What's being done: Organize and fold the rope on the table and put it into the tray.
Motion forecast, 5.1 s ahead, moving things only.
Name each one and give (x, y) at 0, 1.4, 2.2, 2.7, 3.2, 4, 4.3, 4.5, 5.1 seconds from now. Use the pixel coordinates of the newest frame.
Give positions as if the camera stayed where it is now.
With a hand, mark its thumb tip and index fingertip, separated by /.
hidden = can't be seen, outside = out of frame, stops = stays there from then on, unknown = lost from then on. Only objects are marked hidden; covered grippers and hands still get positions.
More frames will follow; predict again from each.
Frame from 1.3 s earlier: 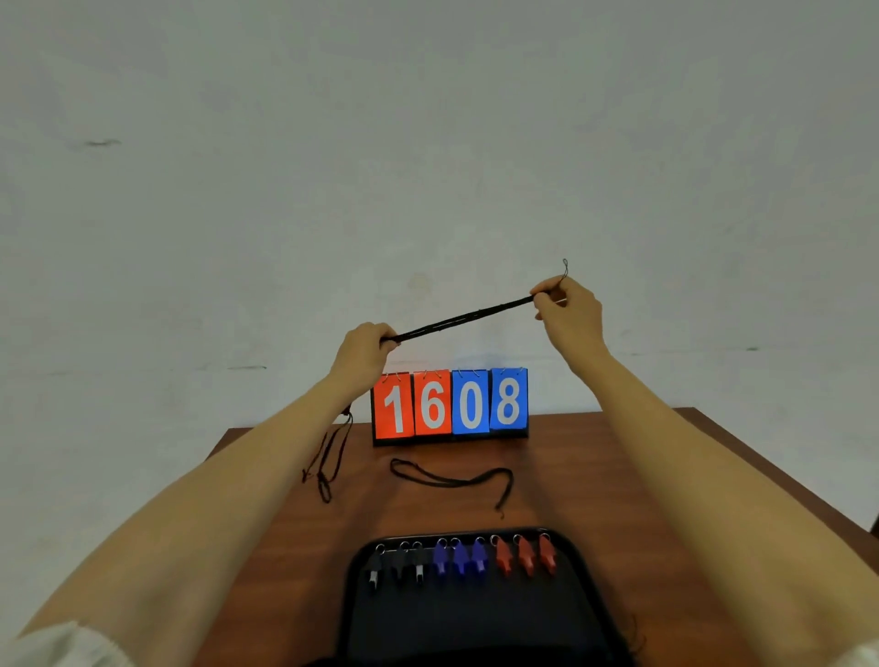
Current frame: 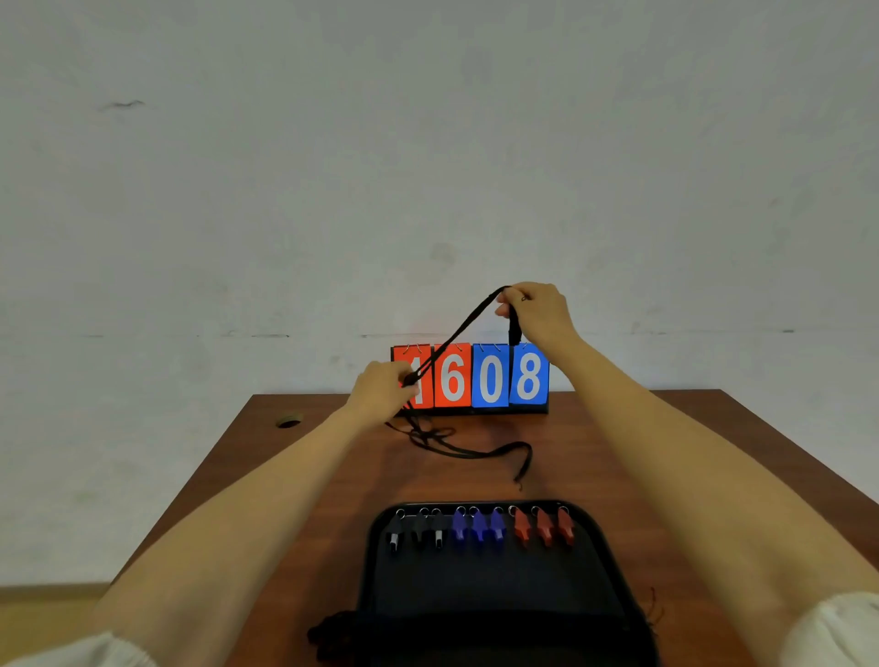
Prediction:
black lanyard rope: (467, 322) (482, 417) (486, 400) (472, 336) (483, 324) (481, 383) (491, 386) (505, 383) (547, 435)
black lanyard rope: (416, 424) (424, 435) (434, 425) (474, 434) (389, 414) (421, 390) (411, 393) (397, 382) (401, 422)
left hand: (415, 388)/(411, 388) (359, 404)/(375, 394) (412, 380)/(396, 388) (470, 399)/(464, 386) (434, 331)/(430, 338) (457, 329)/(459, 326) (455, 316)/(451, 321) (440, 355)/(427, 354) (414, 336)/(421, 343)
right hand: (517, 289)/(500, 297) (545, 383)/(542, 394) (526, 356)/(513, 364) (492, 293)/(475, 300) (537, 317)/(522, 326) (517, 377)/(511, 385) (538, 394)/(535, 398) (562, 401)/(559, 404) (568, 421)/(568, 426)

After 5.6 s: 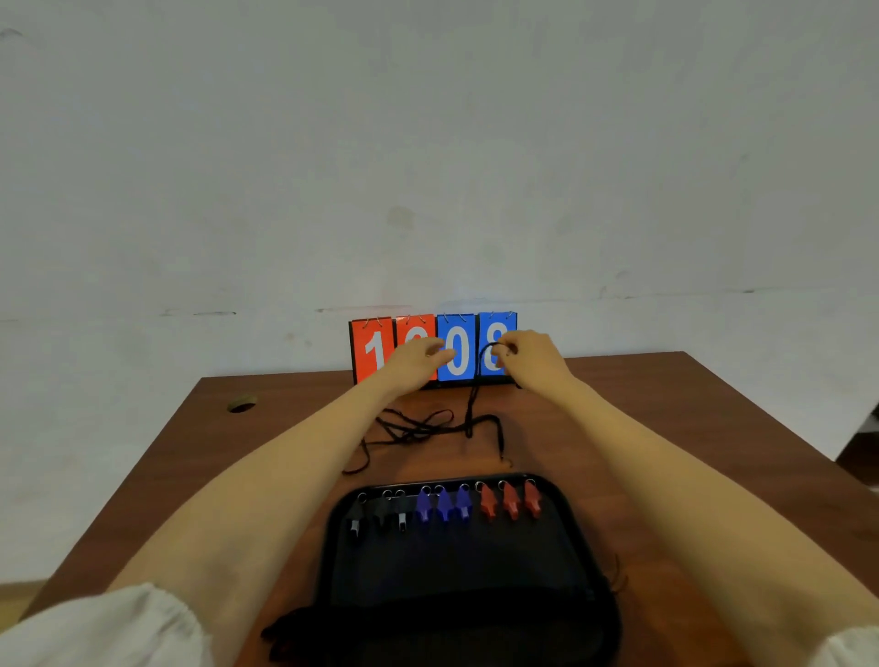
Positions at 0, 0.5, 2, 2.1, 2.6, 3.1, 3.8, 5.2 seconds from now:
black lanyard rope: (479, 369) (451, 399) (472, 621) (472, 624) (468, 615) hidden hidden hidden
black lanyard rope: (391, 430) (391, 430) (391, 430) (391, 430) (391, 430) (391, 430) (381, 430) (386, 326)
left hand: (454, 352)/(442, 341) (390, 382)/(397, 384) (365, 637)/(358, 630) (368, 643)/(362, 605) (383, 644)/(379, 584) (434, 562)/(429, 522) (393, 444)/(393, 430) (413, 269)/(399, 254)
right hand: (502, 345)/(499, 360) (523, 354)/(503, 362) (606, 610)/(618, 603) (601, 609)/(608, 590) (581, 607)/(571, 586) (506, 536)/(499, 509) (415, 421)/(413, 420) (416, 242)/(405, 238)

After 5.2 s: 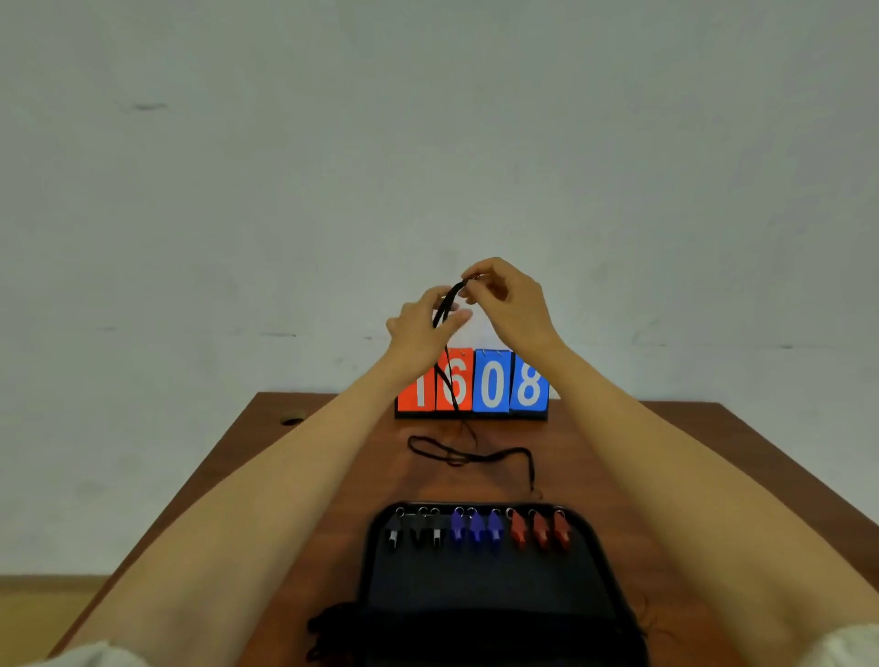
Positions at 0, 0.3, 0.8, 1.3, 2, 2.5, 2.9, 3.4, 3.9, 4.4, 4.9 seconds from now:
black lanyard rope: (442, 351) (418, 358) (425, 399) (476, 548) (487, 631) (489, 635) hidden hidden hidden hidden hidden
black lanyard rope: (474, 458) (474, 458) (474, 458) (474, 458) (474, 458) (474, 458) (474, 458) (474, 458) (486, 455) (474, 467) (451, 410)
left hand: (469, 304)/(456, 292) (437, 275)/(455, 291) (395, 395)/(396, 414) (373, 540)/(368, 552) (371, 612)/(364, 622) (428, 646)/(430, 593) (449, 648)/(449, 592) (487, 492)/(482, 467) (479, 462)/(477, 443) (455, 465)/(455, 462) (404, 399)/(408, 398)
right hand: (473, 282)/(464, 279) (511, 240)/(497, 233) (577, 351)/(572, 358) (615, 540)/(619, 555) (623, 624)/(634, 625) (597, 640)/(582, 597) (573, 638)/(559, 592) (542, 481)/(547, 469) (523, 477)/(532, 481) (523, 470)/(527, 476) (540, 405)/(543, 412)

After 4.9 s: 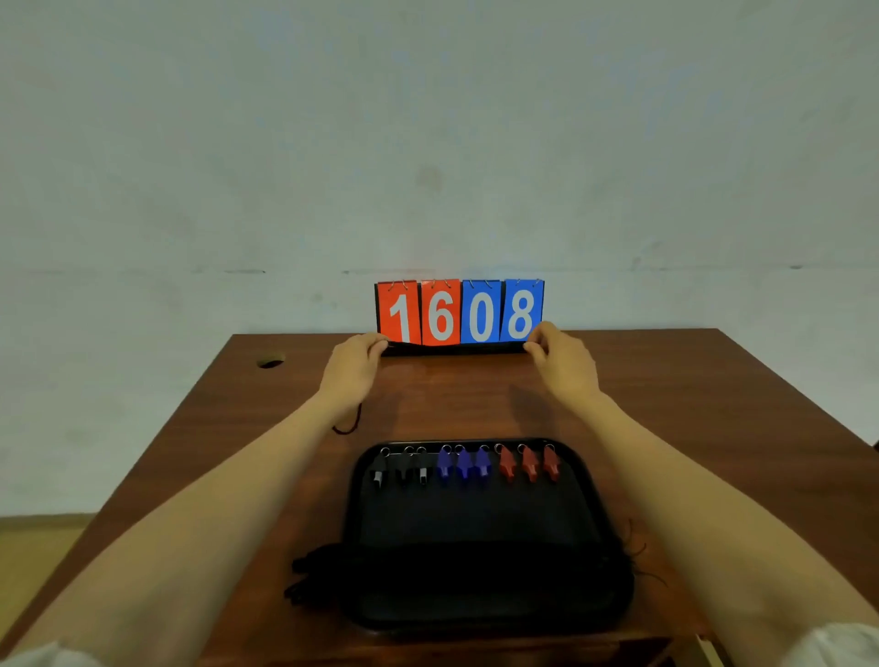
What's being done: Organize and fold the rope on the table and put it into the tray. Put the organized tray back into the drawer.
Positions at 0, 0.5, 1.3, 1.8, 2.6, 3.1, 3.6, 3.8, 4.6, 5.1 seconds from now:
black lanyard rope: (433, 348) (438, 379) (465, 550) (473, 571) (468, 580) hidden hidden hidden hidden hidden
black tray: (482, 528) (482, 528) (482, 528) (482, 528) (476, 528) (472, 512) (461, 484) (471, 479) (509, 500) (666, 574)
left hand: (381, 337)/(386, 337) (343, 380)/(345, 383) (338, 542)/(335, 549) (347, 563)/(350, 574) (441, 616)/(443, 611) (425, 580)/(424, 572) (401, 501)/(377, 514) (400, 481)/(378, 460) (421, 474)/(418, 456) (554, 528)/(542, 496)
right hand: (531, 339)/(534, 346) (591, 349)/(595, 360) (621, 529)/(633, 550) (628, 565)/(636, 570) (564, 621)/(565, 605) (532, 615)/(536, 619) (554, 467)/(552, 464) (556, 443)/(555, 445) (596, 478)/(589, 475) (819, 585)/(786, 565)

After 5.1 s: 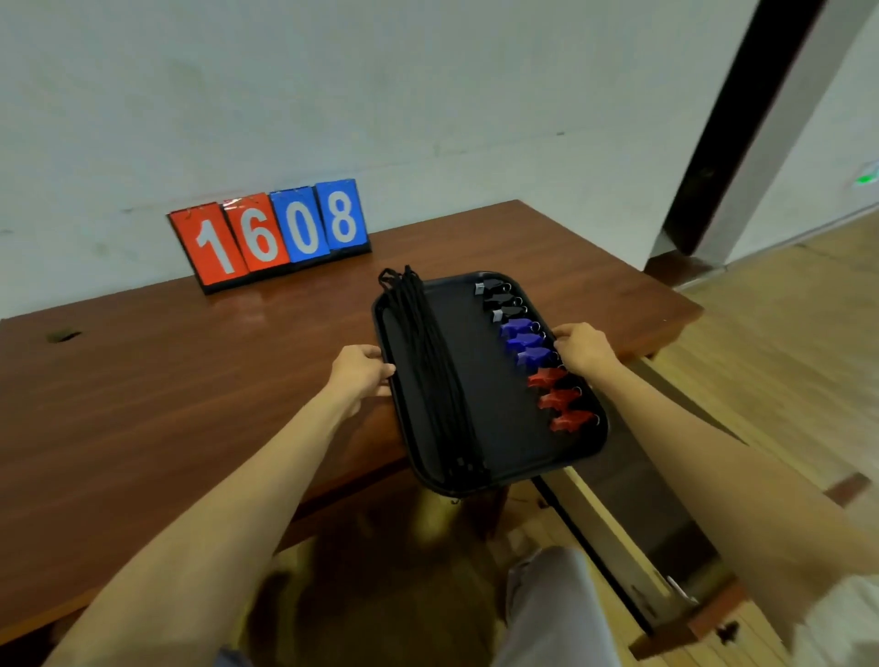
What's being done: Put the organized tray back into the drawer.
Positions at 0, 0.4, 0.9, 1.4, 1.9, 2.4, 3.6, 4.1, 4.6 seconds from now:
black tray: (483, 378) (641, 440) (746, 528) (703, 511) (669, 489) (666, 466) (622, 466) stops
left hand: (388, 371)/(378, 354) (534, 407)/(520, 386) (623, 467)/(607, 439) (600, 436)/(596, 421) (581, 423)/(579, 410) (582, 428)/(573, 414) unknown
right hand: (563, 338)/(548, 337) (747, 416)/(716, 407) (868, 526)/(838, 508) (818, 534)/(799, 532) (765, 510)/(757, 506) (751, 455)/(742, 462) (698, 430)/(691, 443) (687, 441)/(684, 455) (685, 449)/(682, 455)

